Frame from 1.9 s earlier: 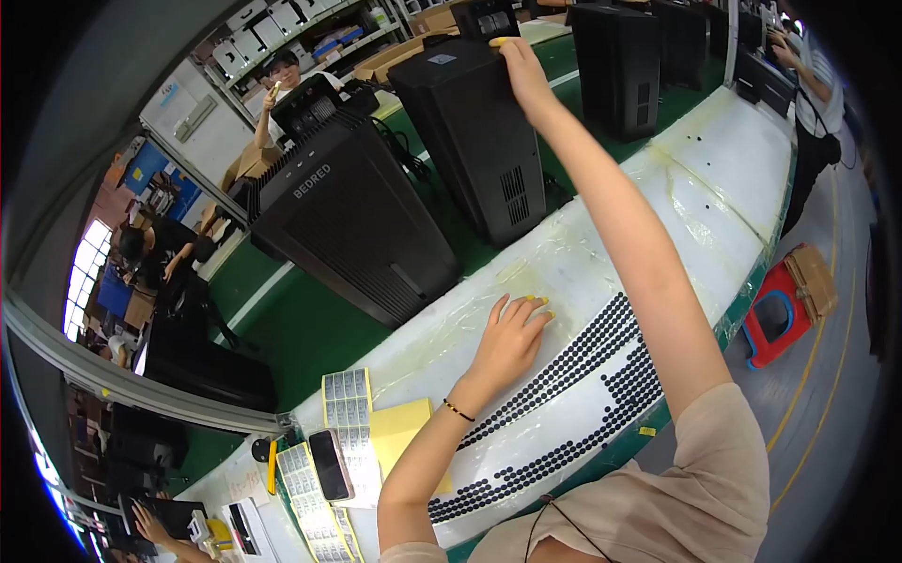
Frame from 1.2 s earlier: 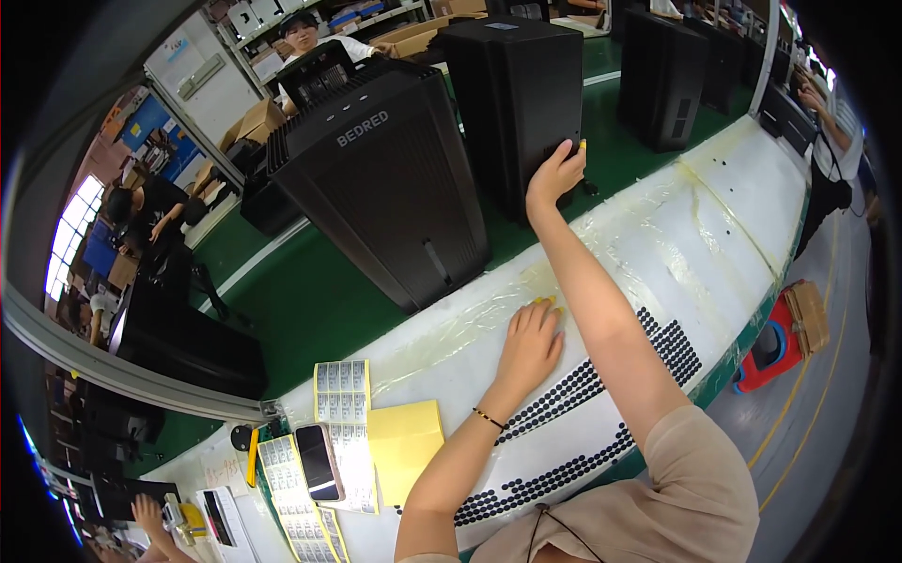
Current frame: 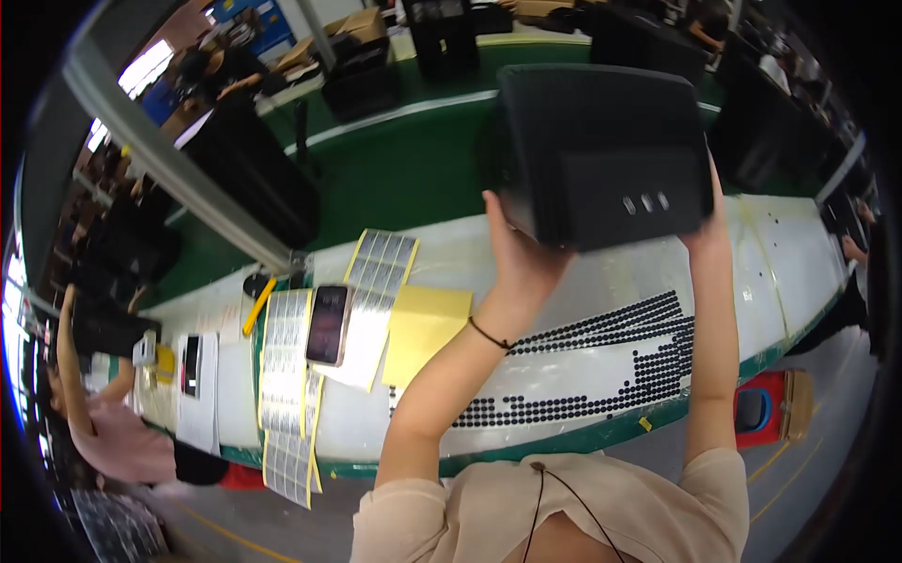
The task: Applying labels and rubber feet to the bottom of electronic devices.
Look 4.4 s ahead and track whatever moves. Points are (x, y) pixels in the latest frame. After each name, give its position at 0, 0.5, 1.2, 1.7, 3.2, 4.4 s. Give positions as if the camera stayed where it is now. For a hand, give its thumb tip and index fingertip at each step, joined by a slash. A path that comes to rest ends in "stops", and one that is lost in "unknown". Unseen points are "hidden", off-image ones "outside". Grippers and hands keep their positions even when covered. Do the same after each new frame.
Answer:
black dehumidifier: (599, 155) (567, 221) (604, 197) (608, 205) (579, 217) (579, 217)
folded yellow-backed label sheet: (426, 335) (426, 335) (426, 335) (437, 338) (474, 378) (460, 421)
left hand: (488, 190)/(545, 174) (487, 207)/(530, 206) (577, 331)/(499, 229) (409, 320)/(388, 298) (488, 445)/(467, 394) (444, 449)/(444, 424)
right hand: (706, 146)/(670, 135) (694, 216)/(667, 197) (653, 229)/(659, 206) (646, 313)/(649, 291) (489, 470)/(475, 431) (483, 426)/(492, 383)

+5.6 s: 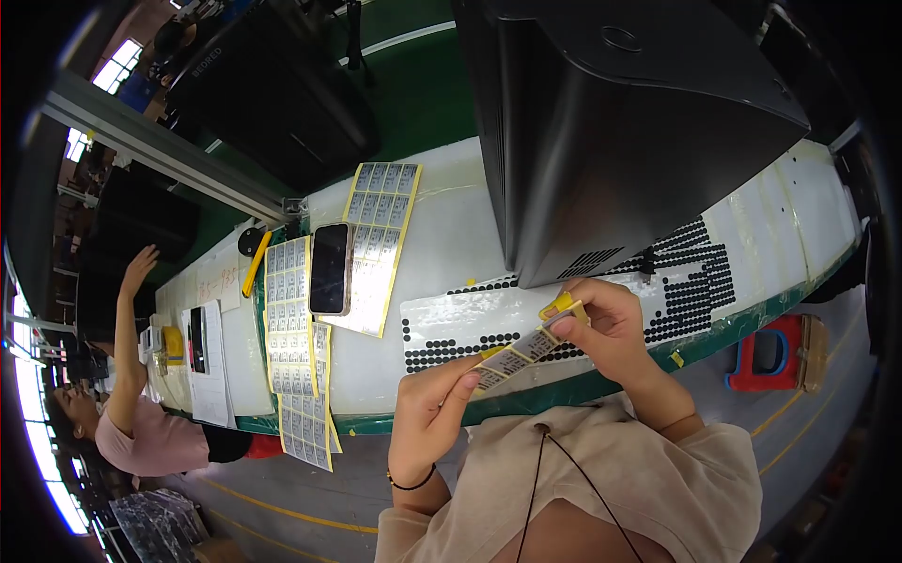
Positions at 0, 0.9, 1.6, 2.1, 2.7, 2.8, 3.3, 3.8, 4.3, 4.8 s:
black dehumidifier: (620, 127) (620, 127) (620, 127) (589, 87) (606, 198) (601, 210) (609, 211) (624, 197) (577, 77) (594, 78)
folded yellow-backed label sheet: (524, 349) (521, 354) (441, 282) stops
silver product label: hidden (547, 324) (788, 227) outside (700, 103) (706, 115) (705, 120) (680, 134) outside outside
left hand: (475, 373)/(479, 356) (499, 348)/(503, 337) (405, 233)/(373, 185) (621, 49)/outside (569, 421)/(513, 383) (549, 443)/(509, 417) (537, 496)/(466, 419) (582, 480)/(536, 357) (503, 71)/(487, 9) (565, 353)/(585, 329)
right hand: (550, 324)/(548, 318) (565, 316)/(559, 299) (842, 217)/(826, 209) unknown

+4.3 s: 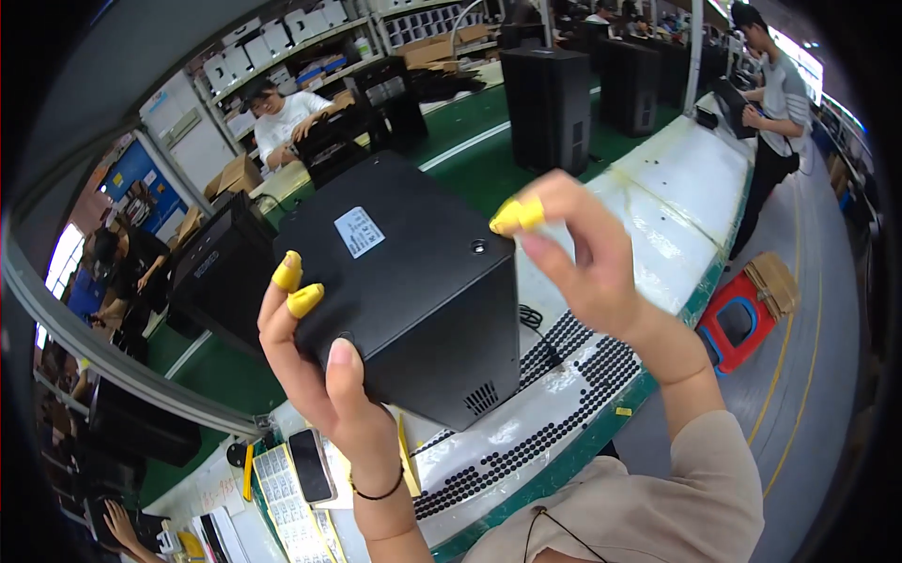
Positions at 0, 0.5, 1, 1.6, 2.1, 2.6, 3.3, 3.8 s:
round black rubber foot: hidden hidden hidden (559, 365) (380, 141) (372, 152) (385, 156) (385, 156)
round black rubber foot: hidden hidden hidden hidden (495, 452) (481, 455) (329, 396) (317, 364)
left hand: (334, 349)/(318, 302) (514, 462)/(519, 438) (520, 464)/(517, 453) (516, 459)/(515, 453) (504, 451)/(493, 449) (490, 455)/(480, 454) (319, 394)/(286, 400) (306, 363)/(278, 360)
right hand: (525, 244)/(512, 225) (562, 437)/(551, 428) (560, 436)/(548, 431) (563, 364)/(564, 359) (383, 144)/(391, 134) (378, 150)/(381, 138) (500, 243)/(506, 226) (508, 308)/(506, 247)

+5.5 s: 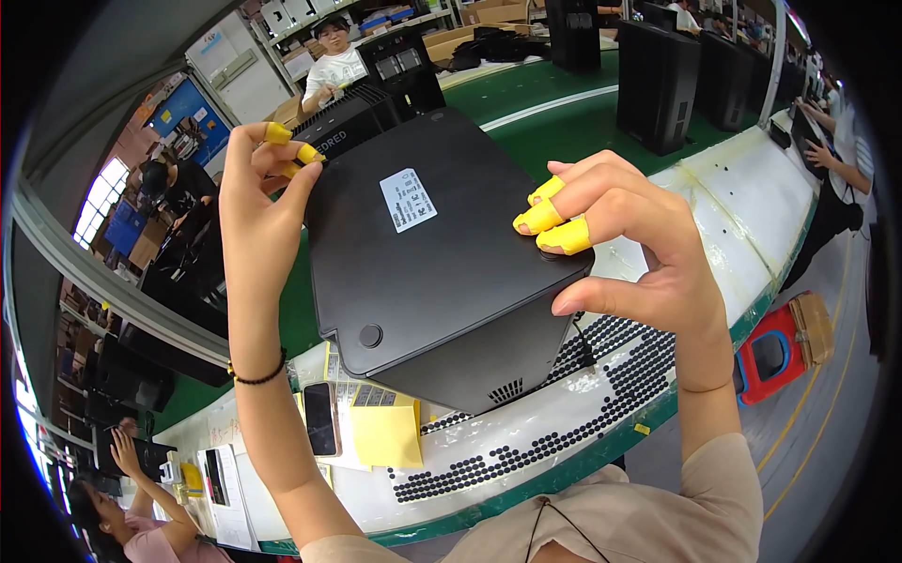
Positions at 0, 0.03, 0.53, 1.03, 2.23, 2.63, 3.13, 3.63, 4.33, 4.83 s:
black dehumidifier: (444, 267) (445, 266) (445, 259) (437, 263) (528, 105) (550, 111) (539, 115) (535, 136) stops
black dehumidifier: (345, 127) (345, 127) (345, 127) (345, 127) (345, 127) (345, 127) (345, 127) (417, 161) (487, 178) (493, 295)
silver product label: (407, 200) (407, 200) (407, 200) (393, 204) (502, 79) (525, 43) (524, 39) (542, 36) (542, 36) hidden
round black rubber foot: (551, 255) (552, 254) (550, 259) (527, 264) hidden hidden hidden hidden hidden hidden
round black rubber foot: (371, 335) (371, 335) (371, 335) (346, 348) (501, 149) hidden hidden hidden hidden hidden
left hand: (314, 169)/(284, 142) (317, 166)/(290, 139) (314, 172)/(301, 139) (520, 407)/(543, 373) (558, 230)/(580, 207) (582, 331)/(591, 303) (580, 341)/(580, 313) (548, 305)/(549, 290) (421, 255)/(468, 246) (405, 291)/(443, 279)
right hand: (552, 327)/(566, 253) (553, 326)/(566, 253) (556, 344)/(557, 249) (511, 335)/(540, 173) (590, 106)/(578, 78) (584, 50)/(569, 43) (577, 38)/(587, 34) (438, 67)/(452, 69) (597, 100)/(547, 132) (611, 236)/(569, 238)

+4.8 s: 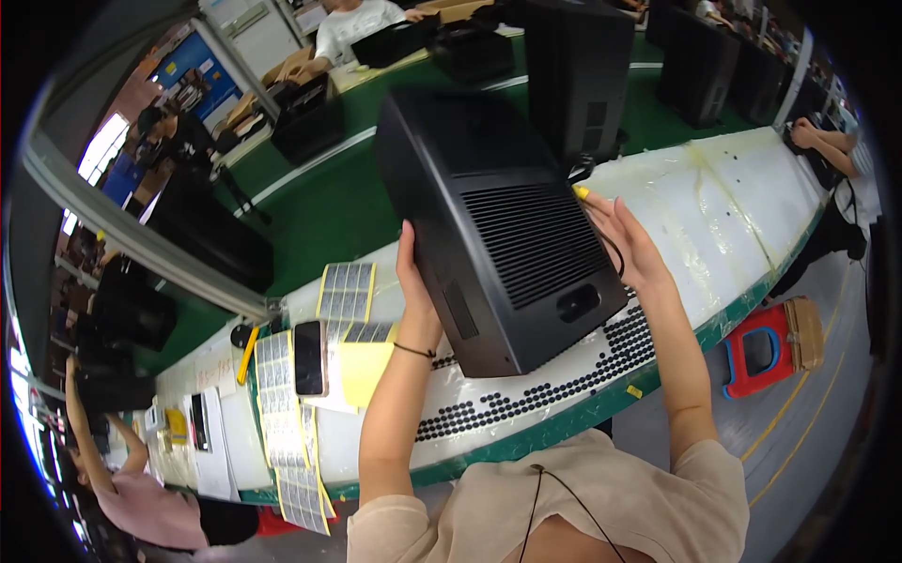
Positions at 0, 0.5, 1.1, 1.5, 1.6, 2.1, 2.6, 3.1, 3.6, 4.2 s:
black dehumidifier: (496, 232) (528, 177) (546, 185) (499, 198) (499, 198) (499, 198) (499, 198) (489, 183) (472, 191) (489, 295)
folded yellow-backed label sheet: (366, 362) (366, 362) (388, 365) (390, 352) (403, 374) (435, 425) (437, 385) (426, 352) (425, 391) hidden
silver product label: hidden hidden hidden hidden hidden (464, 395) (470, 389) (585, 366) (577, 137) (522, 290)
left hand: (406, 225)/(445, 217) (509, 303)/(413, 224) (370, 331)/(334, 319) (375, 372)/(350, 359) (396, 401)/(378, 400) (450, 447)/(435, 468) (418, 385)/(390, 359) (433, 285)/(383, 200) (435, 336)/(387, 266) (481, 494)/(459, 479)
right hand: (617, 191)/(575, 190) (573, 179)/(547, 177) (623, 187)/(599, 184) (669, 261)/(662, 245) (610, 327)/(611, 314) (476, 388)/(468, 372) (498, 405)/(503, 397) (614, 355)/(624, 344) (632, 58)/outside (534, 227)/(497, 79)

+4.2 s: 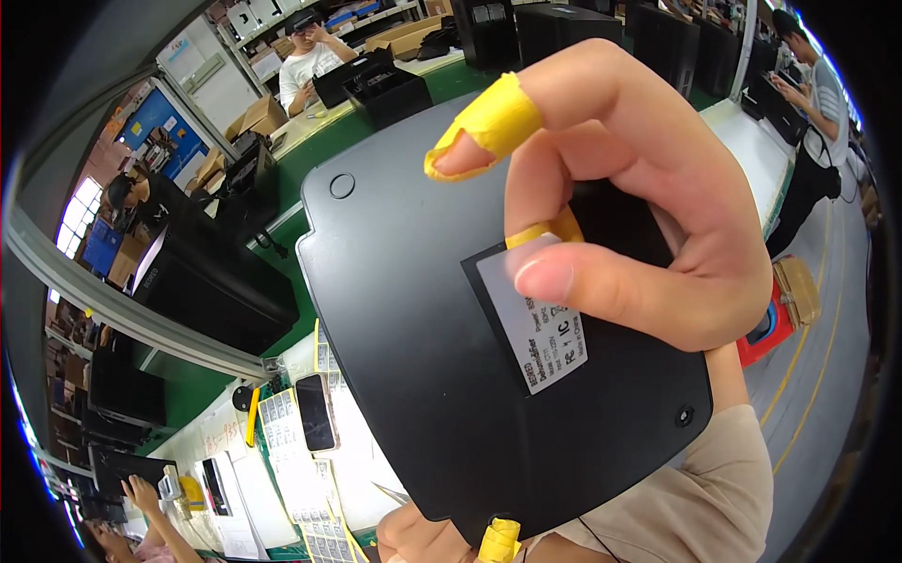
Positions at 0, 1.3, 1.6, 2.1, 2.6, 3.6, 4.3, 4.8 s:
black dehumidifier: (493, 324) (496, 327) (498, 290) (467, 230) (469, 211) stops
folded yellow-backed label sheet: hidden hidden hidden (377, 423) (381, 403) stops
silver product label: (536, 317) (547, 346) (487, 231) (419, 128) stops
round black rubber foot: hidden hidden hidden hidden hidden hidden (558, 404) (625, 249)
round black rubber foot: hidden hidden hidden hidden hidden hidden (496, 424) (485, 407)
left hand: (526, 517)/(504, 507) (527, 518)/(504, 506) (487, 445)/(452, 415) (333, 376)/(305, 353) (364, 394)/(336, 377) (492, 437)/(494, 419) (498, 431)/(494, 416) (489, 414)/(472, 394)
right hand: (549, 258)/(498, 116) (543, 300)/(489, 255) (457, 163)/(412, 96) (528, 76)/(518, 50) (622, 297)/(622, 287) (582, 396)/(582, 391) (568, 409)/(568, 403) (616, 260)/(625, 245)

